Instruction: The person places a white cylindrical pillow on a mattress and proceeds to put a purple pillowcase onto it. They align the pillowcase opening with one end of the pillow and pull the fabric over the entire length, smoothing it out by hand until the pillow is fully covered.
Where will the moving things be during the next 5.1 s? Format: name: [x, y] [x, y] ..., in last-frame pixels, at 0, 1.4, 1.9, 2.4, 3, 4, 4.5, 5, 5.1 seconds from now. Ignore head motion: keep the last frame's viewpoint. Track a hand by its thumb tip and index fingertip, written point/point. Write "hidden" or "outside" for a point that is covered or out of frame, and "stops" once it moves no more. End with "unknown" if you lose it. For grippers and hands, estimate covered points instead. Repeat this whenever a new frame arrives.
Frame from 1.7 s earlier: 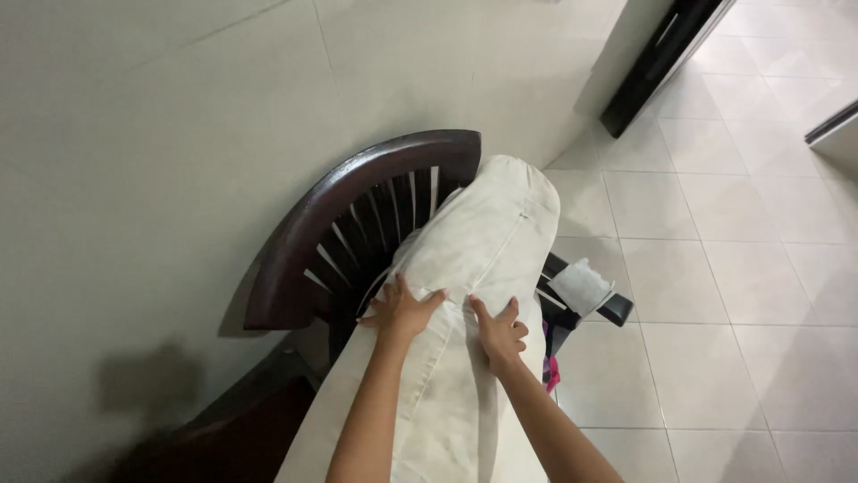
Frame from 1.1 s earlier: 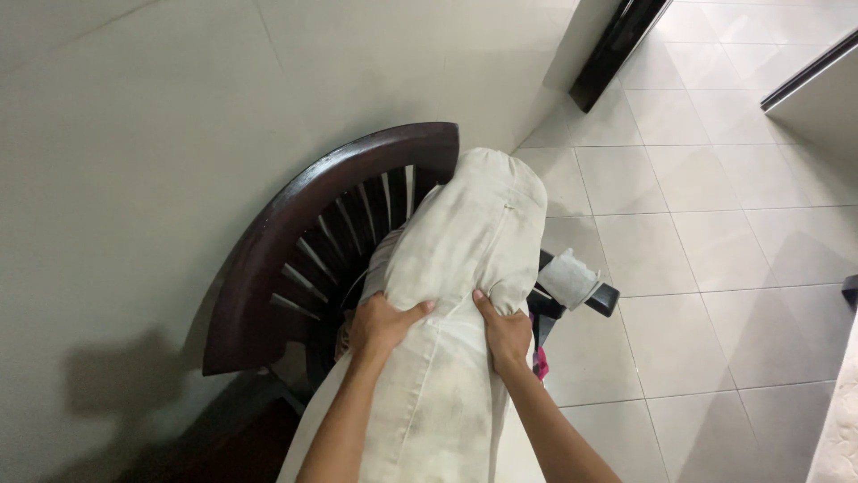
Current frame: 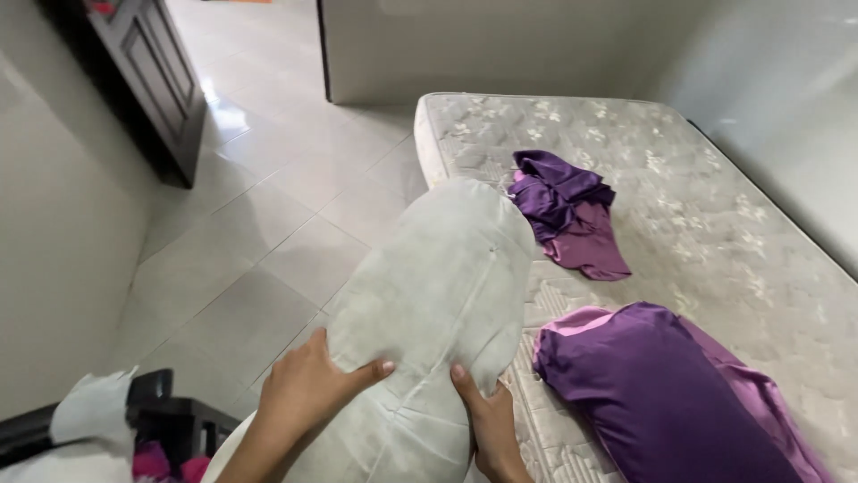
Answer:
white cylindrical pillow: [406, 389] [588, 286] [619, 279] stops
dark purple pillowcase: [552, 192] [552, 192] [552, 192] [547, 193] [585, 217] [569, 217] [536, 218] [544, 196] [544, 203]
left hand: [394, 366]/[329, 353] [588, 264]/[594, 233] [576, 193]/[562, 188] [556, 170]/[557, 188] [547, 186]/[565, 177] [533, 139]/[548, 176] [548, 161]/[558, 157] [559, 164]/[557, 172] [555, 166]/[553, 173]
right hand: [456, 372]/[463, 359] [608, 272]/[638, 276] [588, 178]/[617, 163] [568, 177]/[558, 182] [606, 176]/[597, 178] [575, 196]/[583, 195] [574, 157]/[567, 158] [564, 156]/[570, 151] [568, 161]/[572, 156]

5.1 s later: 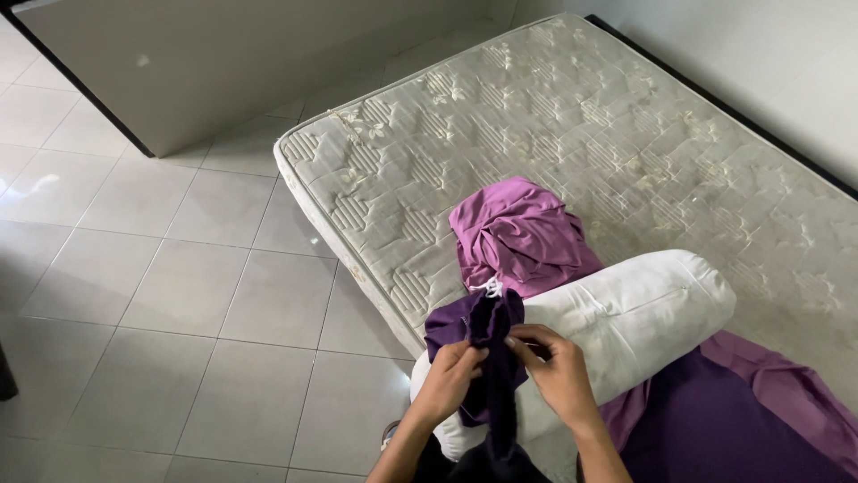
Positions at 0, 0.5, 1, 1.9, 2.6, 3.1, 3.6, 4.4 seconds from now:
dark purple pillowcase: [483, 356] [498, 360] [497, 336] [500, 344] [502, 375] [523, 349] [493, 342] [510, 377]
left hand: [484, 353]/[486, 372] [418, 325]/[427, 336] [434, 355]/[436, 335] [482, 357]/[488, 334] [464, 306]/[468, 342] [442, 320]/[417, 307] [492, 363]/[496, 356] [463, 366]/[474, 340]
right hand: [503, 352]/[505, 333] [566, 325]/[548, 319] [590, 318]/[571, 310] [573, 301]/[555, 300] [534, 351]/[542, 368] [645, 319]/[619, 345] [575, 351]/[573, 328] [569, 333]/[553, 320]

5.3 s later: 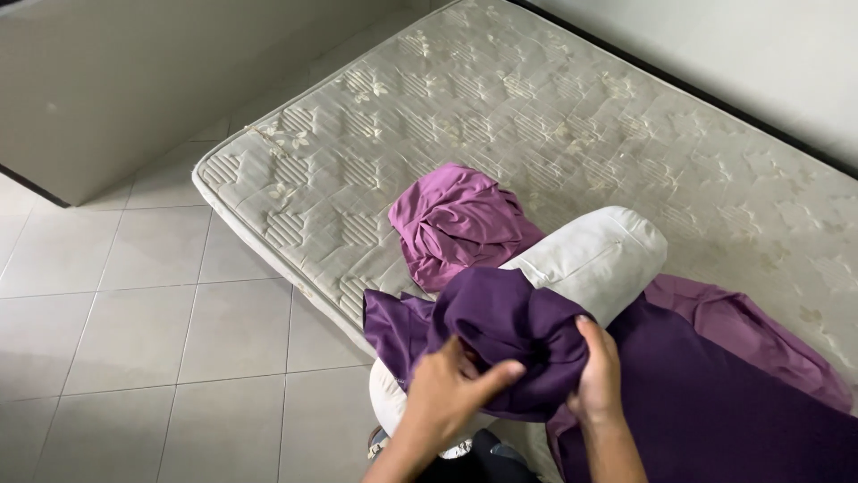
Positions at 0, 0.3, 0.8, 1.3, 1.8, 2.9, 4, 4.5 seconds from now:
dark purple pillowcase: [496, 335] [524, 343] [532, 366] [549, 362] [537, 364] [688, 446] [834, 474] [764, 456]
left hand: [500, 350]/[470, 360] [456, 329]/[478, 323] [507, 308]/[545, 324] [514, 338]/[526, 329] [483, 321]/[494, 339] [587, 352]/[608, 363] [784, 442]/[788, 440] [780, 397]/[793, 428]
right hand: [584, 328]/[559, 324] [649, 345]/[622, 332] [582, 385]/[571, 364] [600, 360]/[592, 383] [640, 366]/[653, 339] outside outside [826, 474]/[838, 442]

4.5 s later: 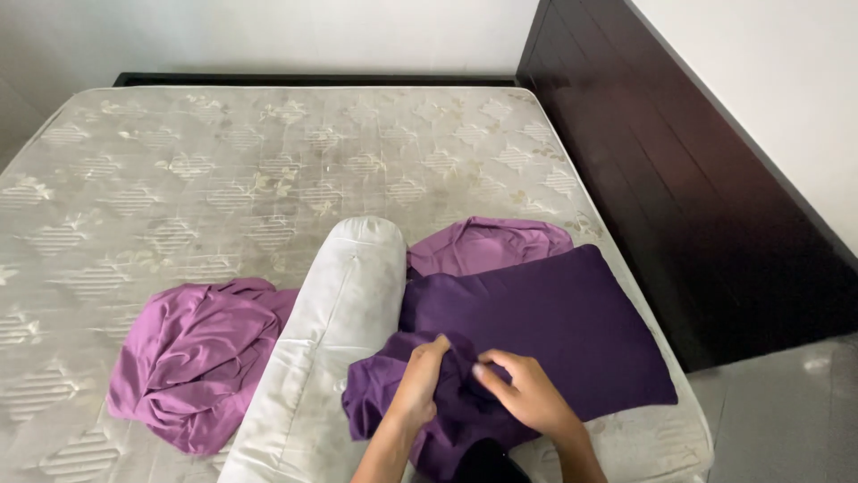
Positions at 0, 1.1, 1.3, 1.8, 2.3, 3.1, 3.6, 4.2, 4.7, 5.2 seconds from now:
dark purple pillowcase: [449, 402] [489, 415] [458, 410] [450, 394] [415, 427] [463, 380] [463, 389] [452, 383] [435, 394] [423, 404]
left hand: [439, 339]/[461, 354] [451, 411]/[449, 385] [438, 368]/[453, 370] [349, 344]/[366, 338] [407, 334]/[424, 367] [409, 332]/[434, 321] [444, 395]/[419, 367] [410, 345]/[415, 350] [382, 347]/[387, 313] [319, 341]/[339, 317]
right hand: [479, 386]/[477, 348] [565, 332]/[544, 344] [553, 342]/[562, 318] [545, 381]/[552, 365] [472, 400]/[467, 383] [559, 359]/[552, 347] [521, 345]/[504, 356] [531, 337]/[506, 342] [489, 387]/[483, 355] [540, 381]/[525, 372]

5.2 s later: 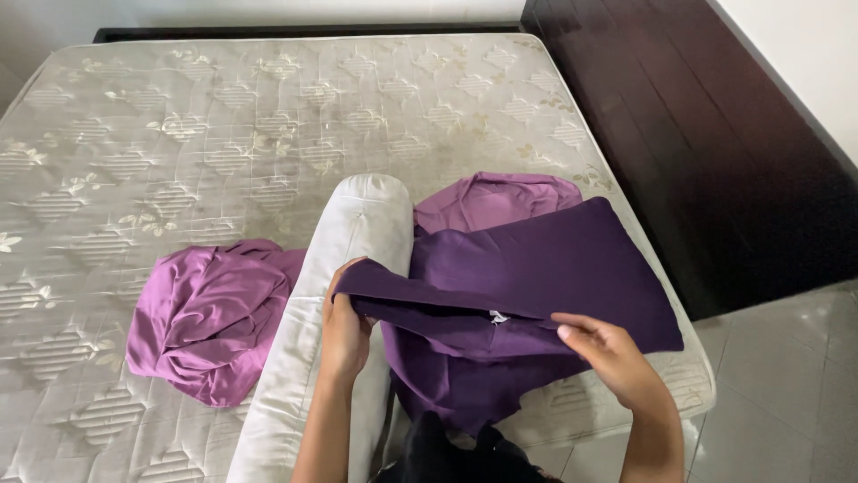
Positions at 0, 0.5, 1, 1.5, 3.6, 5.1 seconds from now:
white cylindrical pillow: [311, 329] [311, 329] [311, 329] [311, 329] [412, 390] [315, 316]
dark purple pillowcase: [459, 346] [461, 347] [470, 349] [473, 356] [521, 397] [202, 313]
left hand: [353, 287]/[371, 264] [359, 294]/[353, 281] [367, 298]/[361, 286] [363, 338]/[370, 324] outside/[395, 480] [248, 329]/[252, 327]
right hand: [574, 322]/[556, 315] [576, 327]/[577, 312] [560, 336]/[566, 332] [585, 340]/[581, 306] [404, 439]/[403, 402] [284, 284]/[306, 267]

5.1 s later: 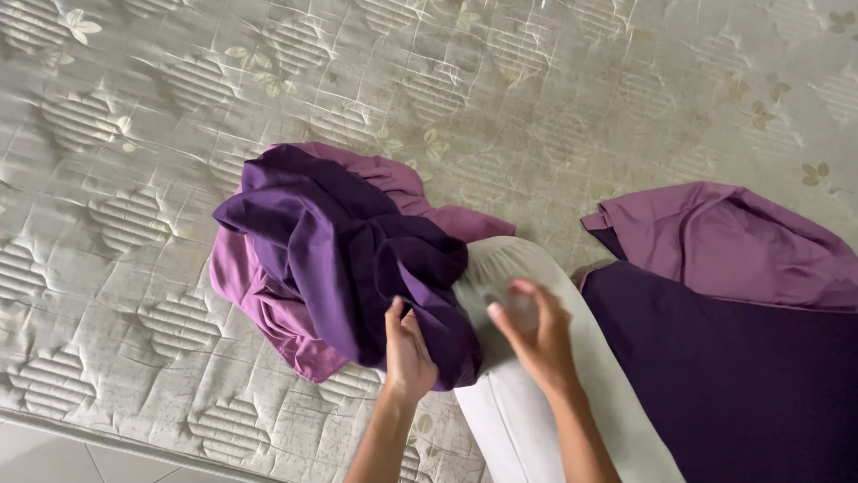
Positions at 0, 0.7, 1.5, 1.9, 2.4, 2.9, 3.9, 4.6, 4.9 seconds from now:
white cylindrical pillow: [556, 423] [556, 423] [556, 423] [542, 400] [529, 400] [514, 424] [499, 411] [550, 415] [541, 413]
dark purple pillowcase: [351, 262] [344, 264] [325, 250] [327, 248] [319, 226] [325, 229] [340, 238] [382, 233] [369, 222]
left hand: [405, 307]/[414, 313] [354, 384]/[332, 372] [433, 289]/[430, 301] [440, 297]/[442, 290] [417, 265]/[419, 253] [441, 236]/[435, 231] [376, 303]/[382, 264] [419, 318]/[418, 314] [438, 287]/[435, 270]
right hand: [496, 304]/[525, 274] [450, 216]/[446, 177] [483, 256]/[499, 231] [523, 272]/[554, 282] [597, 378]/[596, 385] [590, 457]/[607, 466] [527, 345]/[514, 318] [633, 354]/[623, 323] [605, 353]/[592, 326]

